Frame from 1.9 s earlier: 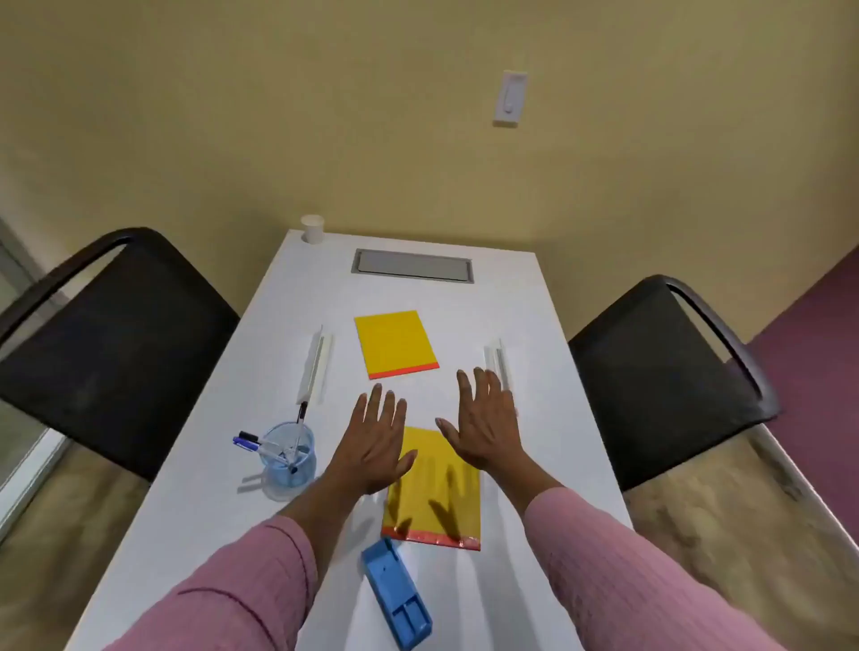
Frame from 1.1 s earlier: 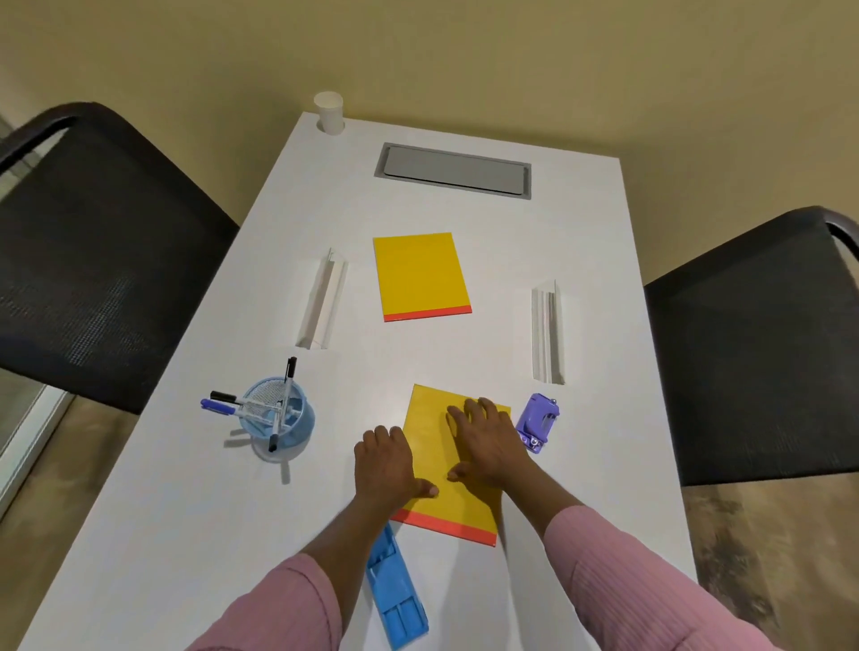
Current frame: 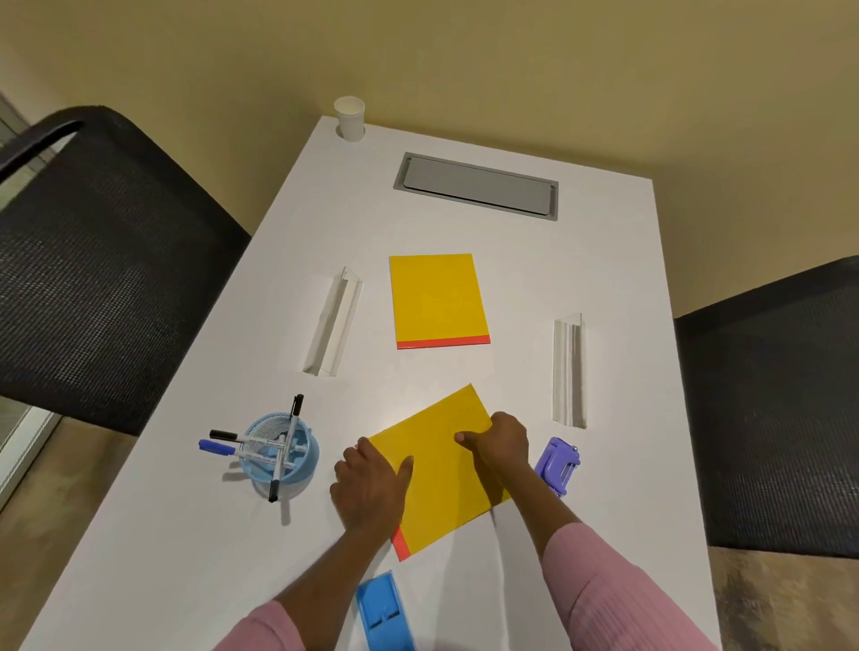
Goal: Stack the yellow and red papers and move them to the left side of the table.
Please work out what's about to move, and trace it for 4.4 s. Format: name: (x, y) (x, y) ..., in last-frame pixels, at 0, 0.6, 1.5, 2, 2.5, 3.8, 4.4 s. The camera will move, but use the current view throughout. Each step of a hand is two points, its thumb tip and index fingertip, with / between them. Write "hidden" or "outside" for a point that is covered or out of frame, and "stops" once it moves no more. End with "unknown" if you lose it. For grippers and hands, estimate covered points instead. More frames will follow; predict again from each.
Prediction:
yellow notepad with red strip: (436, 468) (468, 410) (245, 632) outside outside outside outside
left hand: (410, 457)/(365, 456) (430, 428)/(435, 443) (189, 586)/(212, 534) outside outside outside outside
right hand: (454, 431)/(483, 437) (513, 420)/(520, 426) (334, 562)/(351, 502) outside outside outside (46, 20)/(63, 20)

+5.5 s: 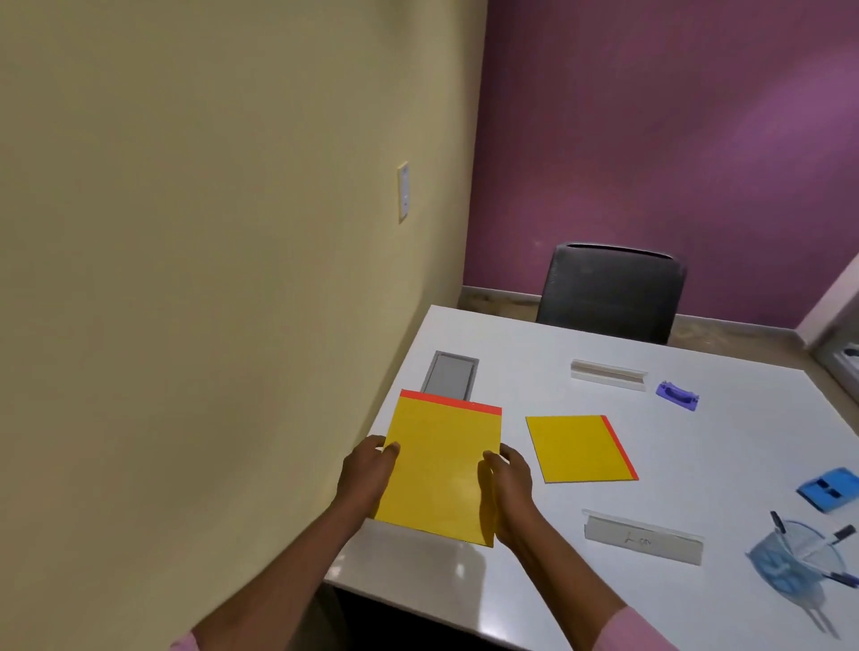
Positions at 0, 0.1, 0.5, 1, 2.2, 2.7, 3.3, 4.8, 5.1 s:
yellow notepad with red strip: (440, 466) (439, 452) (419, 433) (396, 458) (395, 469) (396, 487) stops
yellow notepad with red strip: (580, 448) (580, 448) (580, 448) (580, 448) (580, 448) (580, 448) (580, 449) (502, 418) (457, 422)
left hand: (392, 441)/(388, 438) (395, 428)/(391, 426) (392, 406)/(385, 409) (380, 431)/(368, 434) (398, 422)/(378, 422) (499, 405)/(483, 398) (562, 425)/(552, 408) (480, 390)/(466, 399) (421, 385)/(418, 403)
right hand: (487, 455)/(488, 445) (481, 441)/(484, 432) (452, 420)/(453, 414) (421, 438)/(425, 435) (440, 440)/(451, 444) (532, 426)/(554, 436) (586, 447)/(604, 470) (526, 415)/(533, 413) (482, 412)/(488, 411)

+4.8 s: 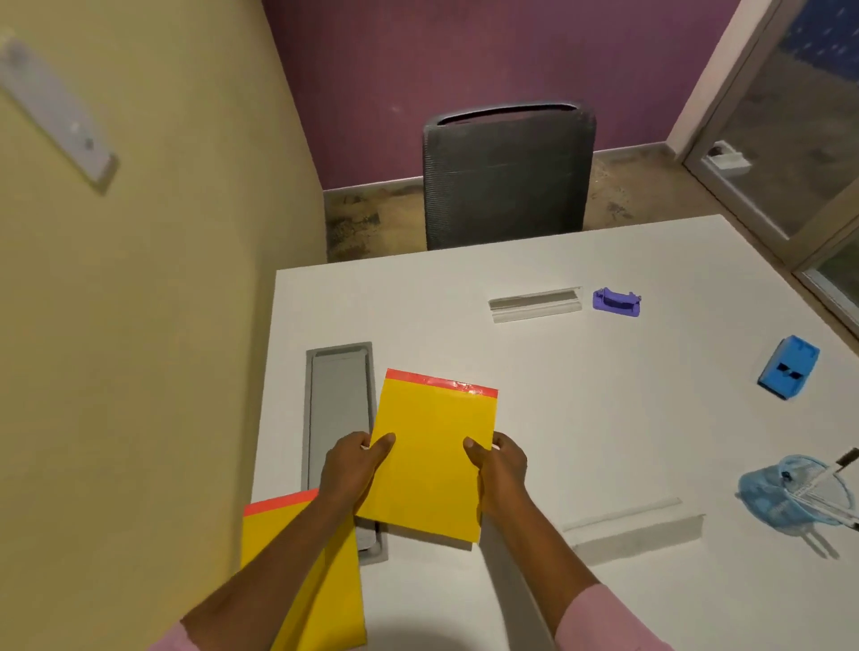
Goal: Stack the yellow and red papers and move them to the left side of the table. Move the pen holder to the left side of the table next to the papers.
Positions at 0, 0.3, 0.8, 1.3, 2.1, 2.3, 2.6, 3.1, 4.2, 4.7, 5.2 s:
yellow notepad with red strip: (431, 454) (369, 486) (320, 557) (312, 572) (309, 570) (309, 572) (308, 573) (308, 565) stops
left hand: (388, 433)/(370, 459) (293, 466)/(300, 491) (274, 535)/(249, 541) (286, 546)/(255, 547) (289, 555)/(247, 547) (290, 557)/(245, 546) (290, 567)/(252, 556) (362, 541)/(324, 513) outside outside outside
right hand: (463, 443)/(471, 436) (401, 465)/(408, 455) (344, 526)/(353, 523) (343, 536)/(347, 531) (333, 548)/(347, 534) (334, 553)/(345, 541) (341, 555)/(347, 551) (407, 553)/(426, 520) outside outside outside

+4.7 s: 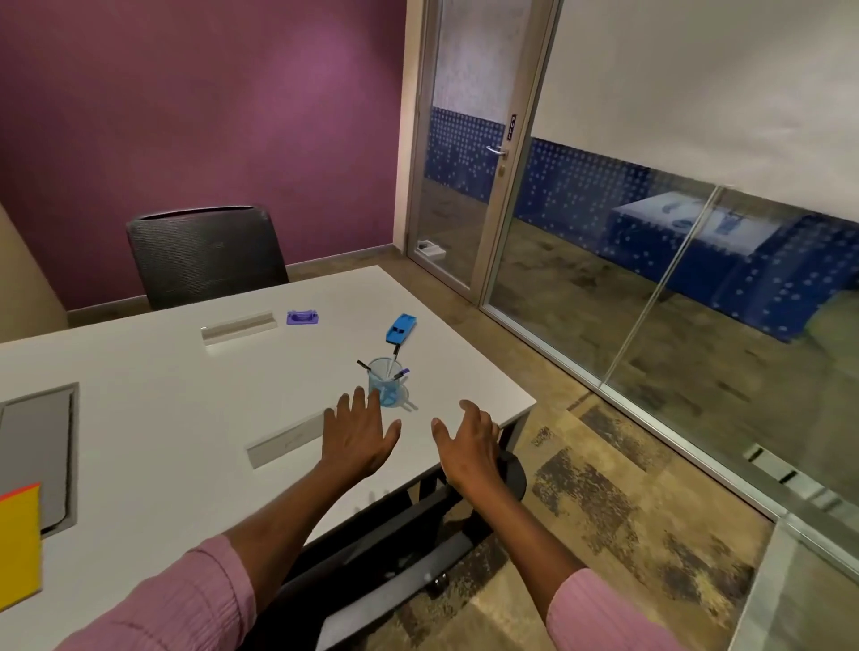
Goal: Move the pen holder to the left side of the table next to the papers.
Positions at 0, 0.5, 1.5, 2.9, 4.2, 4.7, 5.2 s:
blue mesh pen holder with pens: (387, 383) (387, 383) (383, 388) (319, 403) (49, 472) (3, 458) outside
left hand: (397, 420)/(372, 392) (390, 380)/(366, 366) (379, 376)/(352, 378) (291, 414)/(243, 414) outside outside outside
right hand: (435, 418)/(460, 401) (424, 365)/(434, 357) (399, 363)/(404, 361) (348, 393)/(339, 395) (69, 462)/(46, 464) (9, 445)/outside outside

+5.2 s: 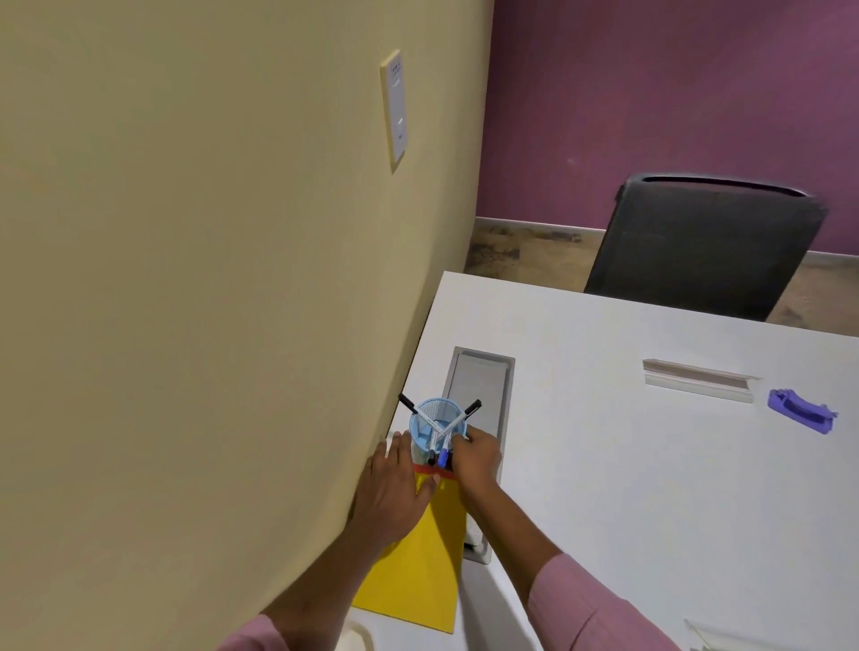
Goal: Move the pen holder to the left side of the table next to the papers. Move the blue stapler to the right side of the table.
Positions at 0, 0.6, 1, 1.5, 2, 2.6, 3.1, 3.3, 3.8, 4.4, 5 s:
left hand: (436, 471)/(403, 432) (433, 464)/(401, 431) (437, 467)/(399, 425) (509, 465)/(477, 429) outside/(783, 527) unknown
right hand: (450, 434)/(443, 432) (446, 433)/(440, 434) (448, 429)/(450, 437) (546, 455)/(528, 477) outside unknown

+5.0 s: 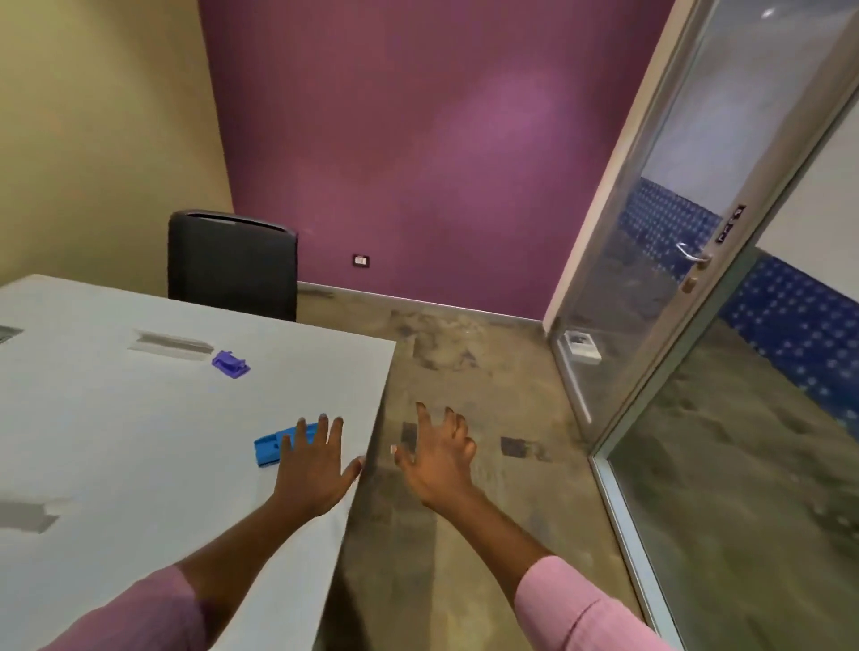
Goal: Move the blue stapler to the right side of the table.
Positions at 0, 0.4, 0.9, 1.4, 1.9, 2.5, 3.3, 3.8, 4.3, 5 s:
blue stapler: (285, 443) (285, 443) (280, 446) (276, 461) (294, 441) (356, 340) (348, 222) (267, 180) (186, 178) (85, 195)
left hand: (362, 453)/(336, 420) (315, 420)/(282, 403) (277, 433)/(240, 423) (271, 442)/(233, 450) (306, 427)/(269, 428) (381, 331)/(348, 324) (364, 213)/(340, 212) (284, 165)/(259, 167) (205, 166)/(175, 164) (118, 182)/(87, 188)
right hand: (393, 442)/(422, 402) (347, 403)/(357, 369) (291, 448)/(281, 416) (293, 443)/(283, 433) (319, 422)/(298, 414) (381, 332)/(364, 314) (364, 216)/(355, 203) (282, 177)/(273, 164) (204, 171)/(189, 159) (105, 182)/(78, 170)

